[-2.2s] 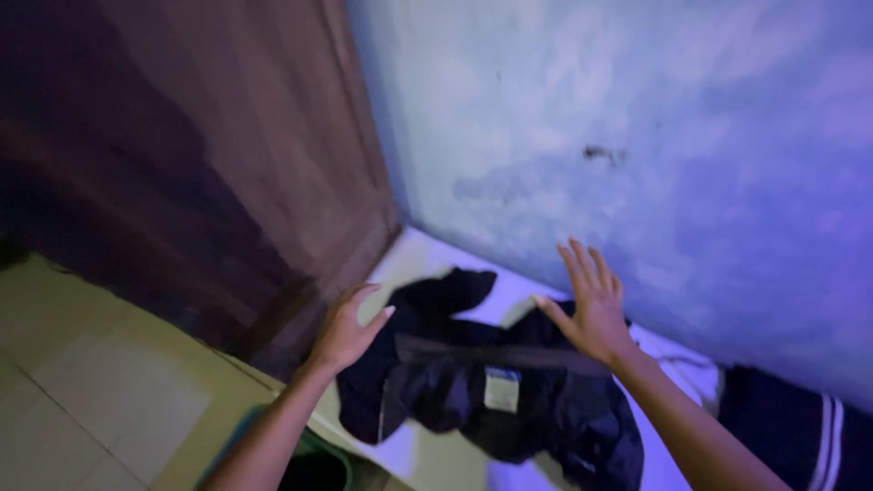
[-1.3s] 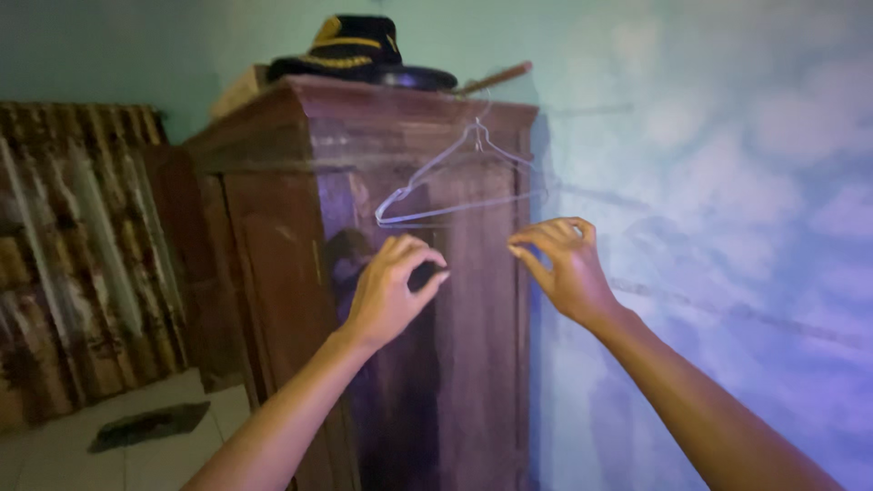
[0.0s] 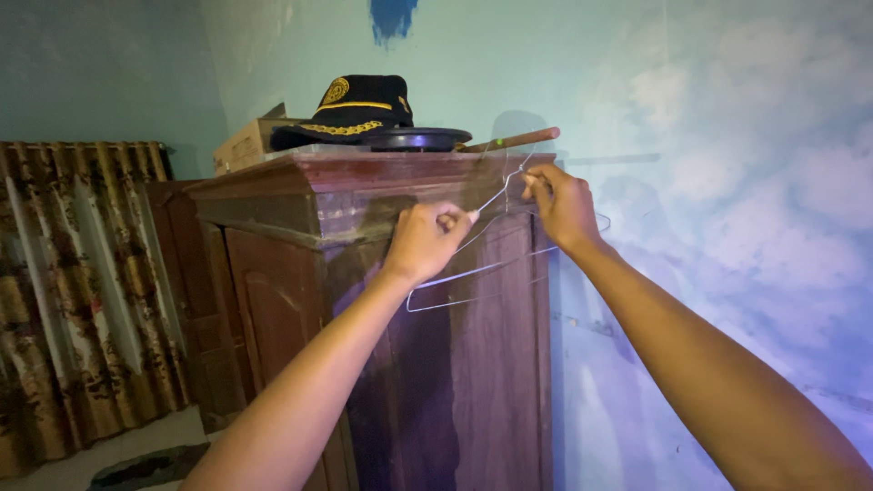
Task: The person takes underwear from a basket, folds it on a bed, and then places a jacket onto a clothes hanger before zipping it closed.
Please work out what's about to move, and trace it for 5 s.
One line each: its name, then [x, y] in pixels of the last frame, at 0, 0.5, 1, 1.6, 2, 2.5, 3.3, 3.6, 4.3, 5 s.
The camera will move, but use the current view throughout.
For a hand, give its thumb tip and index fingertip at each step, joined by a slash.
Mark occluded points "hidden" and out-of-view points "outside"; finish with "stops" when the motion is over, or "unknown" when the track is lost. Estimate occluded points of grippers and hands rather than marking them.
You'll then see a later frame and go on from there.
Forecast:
wire hanger with green tip: [510, 229] [523, 237] [546, 227] outside outside outside outside outside outside outside
left hand: [467, 217]/[465, 222] [482, 217]/[477, 219] [501, 220]/[505, 209] outside/[599, 486] outside outside [731, 439]/[753, 451] [848, 458]/outside outside/[771, 478] [772, 422]/[757, 430]
right hand: [528, 179]/[527, 175] [548, 188]/[543, 186] [568, 175]/[566, 179] [670, 468]/outside outside outside outside outside outside outside

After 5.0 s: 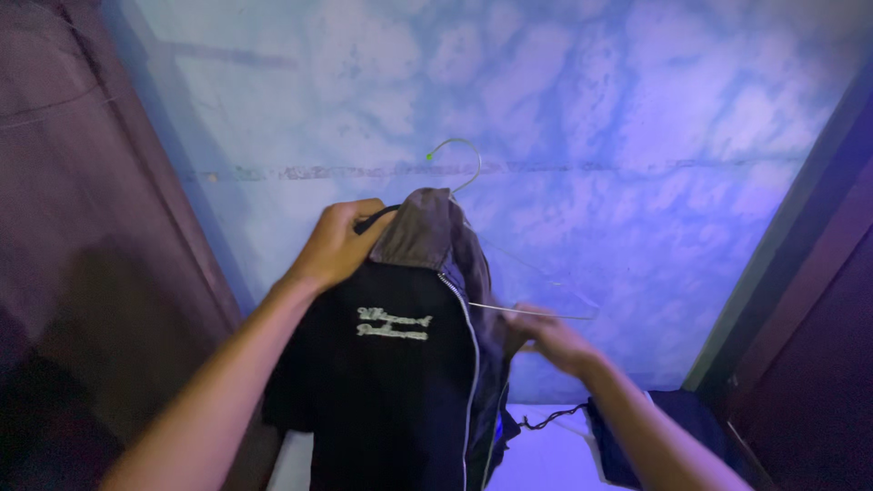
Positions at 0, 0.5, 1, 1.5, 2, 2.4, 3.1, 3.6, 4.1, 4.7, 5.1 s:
black zip jacket with patches: [402, 361] [418, 342] [407, 351] [421, 335] [430, 326] [441, 340] [403, 358] [411, 364] [443, 361] stops
wire hanger with green tip: [471, 259] [439, 260] [446, 233] [453, 217] [488, 185] [458, 211] [438, 250] [429, 249] [453, 239] [448, 241] [455, 219]
left hand: [393, 216]/[387, 225] [381, 227]/[365, 217] [382, 216]/[367, 211] [386, 210]/[374, 204] [310, 228]/[305, 245] [424, 218]/[397, 223] [400, 224]/[411, 205] [384, 216]/[400, 198] [418, 214]/[401, 183] [411, 207]/[388, 210] [449, 267]/[455, 268]
right hand: [509, 322]/[504, 330] [544, 221]/[539, 235] [496, 317]/[482, 327] [456, 141]/[453, 166] [509, 98]/[503, 123] [447, 121]/[449, 149] [518, 210]/[522, 221] [474, 273]/[485, 279] [460, 185]/[447, 205] [462, 189]/[462, 214] [460, 189]/[458, 213]

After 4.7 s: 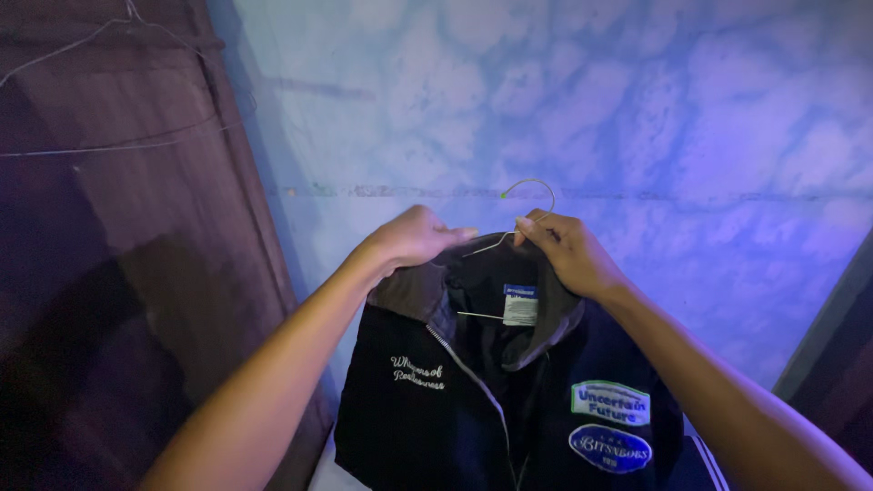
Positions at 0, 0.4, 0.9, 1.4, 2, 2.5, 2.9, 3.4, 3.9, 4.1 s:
black zip jacket with patches: [505, 389] [502, 388] [495, 386] [490, 385] [484, 389] [495, 398] [504, 407] [501, 414] outside outside
wire hanger with green tip: [507, 273] [514, 252] [515, 263] [521, 283] [514, 283] [522, 300] [532, 323] [517, 348] [509, 471] [509, 469]
left hand: [473, 239]/[449, 241] [513, 297]/[519, 299] [478, 265]/[465, 268] [480, 256]/[460, 267] [472, 257]/[449, 277] [478, 272]/[456, 292] [487, 285]/[473, 302] [498, 308]/[462, 304] [472, 399]/[467, 425] [475, 441]/[477, 465]
right hand: [524, 224]/[521, 247] [522, 224]/[517, 247] [520, 243]/[519, 235] [557, 243]/[544, 252] [578, 259]/[562, 271] [557, 266]/[539, 274] [528, 269]/[512, 279] [502, 276]/[487, 289] [499, 387]/[491, 403] [510, 425]/[508, 433]

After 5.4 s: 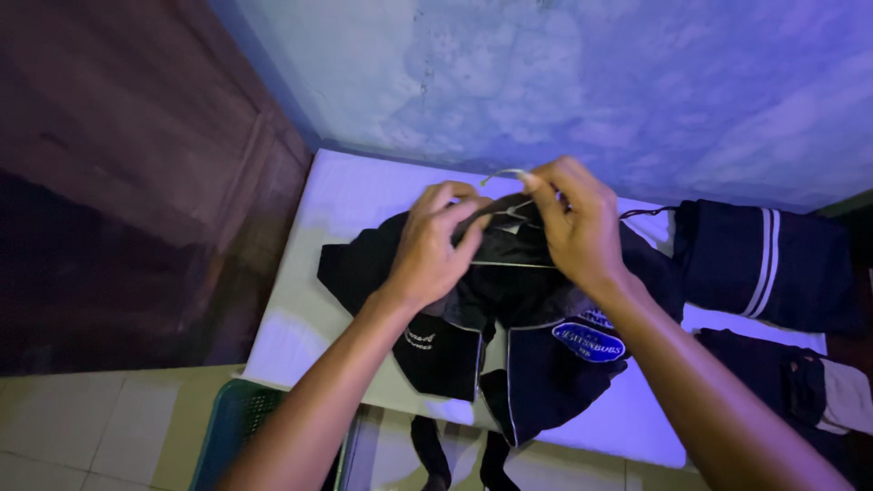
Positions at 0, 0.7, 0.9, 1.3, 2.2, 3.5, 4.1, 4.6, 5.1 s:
black zip jacket with patches: [498, 321] [507, 296] [597, 222] hidden hidden outside outside hidden hidden
wire hanger with green tip: [516, 232] [520, 84] hidden hidden hidden hidden hidden hidden hidden
left hand: [480, 221]/[486, 199] outside unknown
right hand: [528, 178]/[531, 182] [646, 68]/[686, 57] unknown

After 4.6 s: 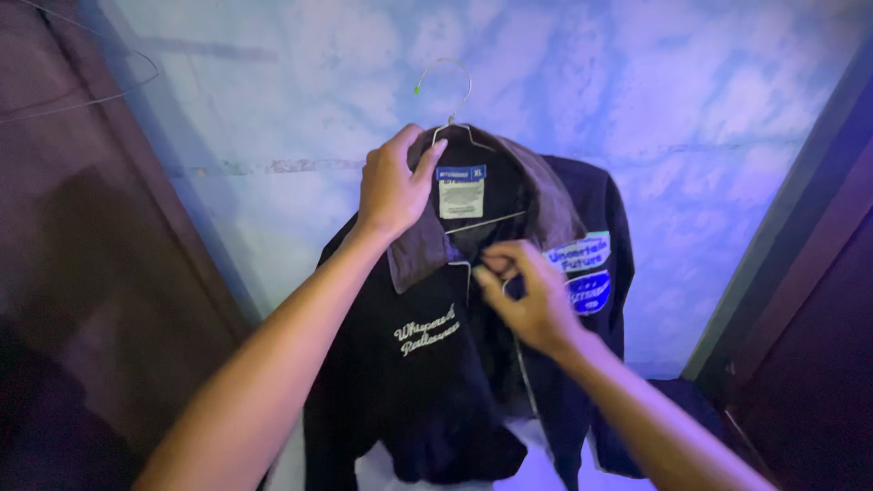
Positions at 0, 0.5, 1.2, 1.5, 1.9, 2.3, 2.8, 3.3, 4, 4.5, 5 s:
black zip jacket with patches: [471, 321] [478, 281] [438, 266] [459, 271] [440, 281] [446, 294] [450, 298] [450, 296] [409, 333] [428, 326] [466, 314]
wire hanger with green tip: [461, 177] [431, 147] [378, 132] [414, 134] [370, 162] [374, 180] [372, 204] [371, 201] [411, 209] [406, 187] [439, 192]
left hand: [443, 144]/[426, 148] [401, 118]/[387, 125] [336, 100]/[321, 114] [383, 99]/[371, 108] [332, 136]/[327, 147] [333, 159]/[325, 183] [328, 189]/[324, 204] [329, 183]/[324, 198] [391, 179]/[382, 177] [385, 166]/[351, 143] [393, 260]/[378, 254]
right hand: [482, 270]/[503, 240] [492, 383]/[496, 357] [553, 355]/[550, 361] [494, 410]/[474, 406] [534, 408]/[520, 414] [591, 413]/[576, 404] [624, 380]/[608, 383] [626, 373]/[621, 387] [444, 217]/[466, 176] [408, 119]/[401, 138] [438, 135]/[441, 146]

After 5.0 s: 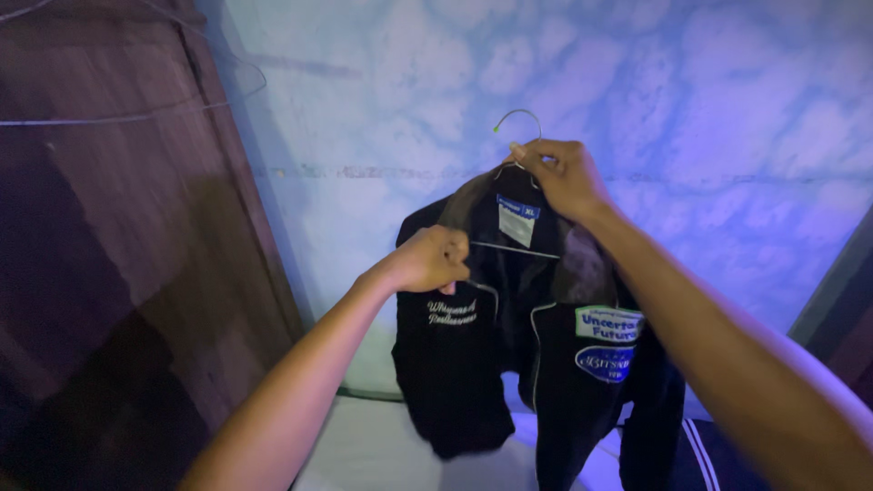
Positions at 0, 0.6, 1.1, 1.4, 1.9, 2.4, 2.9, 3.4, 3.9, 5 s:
black zip jacket with patches: [532, 327] [517, 349] [467, 372] [475, 447] outside outside outside outside stops
wire hanger with green tip: [516, 207] [510, 244] [493, 255] [542, 358] [608, 456] [563, 456] hidden hidden hidden hidden
left hand: [464, 269]/[451, 262] [465, 345]/[439, 352] [384, 286]/[371, 313] [437, 375]/[427, 382] outside outside outside outside outside outside
right hand: [517, 155]/[517, 165] [512, 181]/[507, 193] [524, 196]/[515, 211] [576, 321]/[564, 326] [637, 431]/[632, 438] outside outside outside outside outside

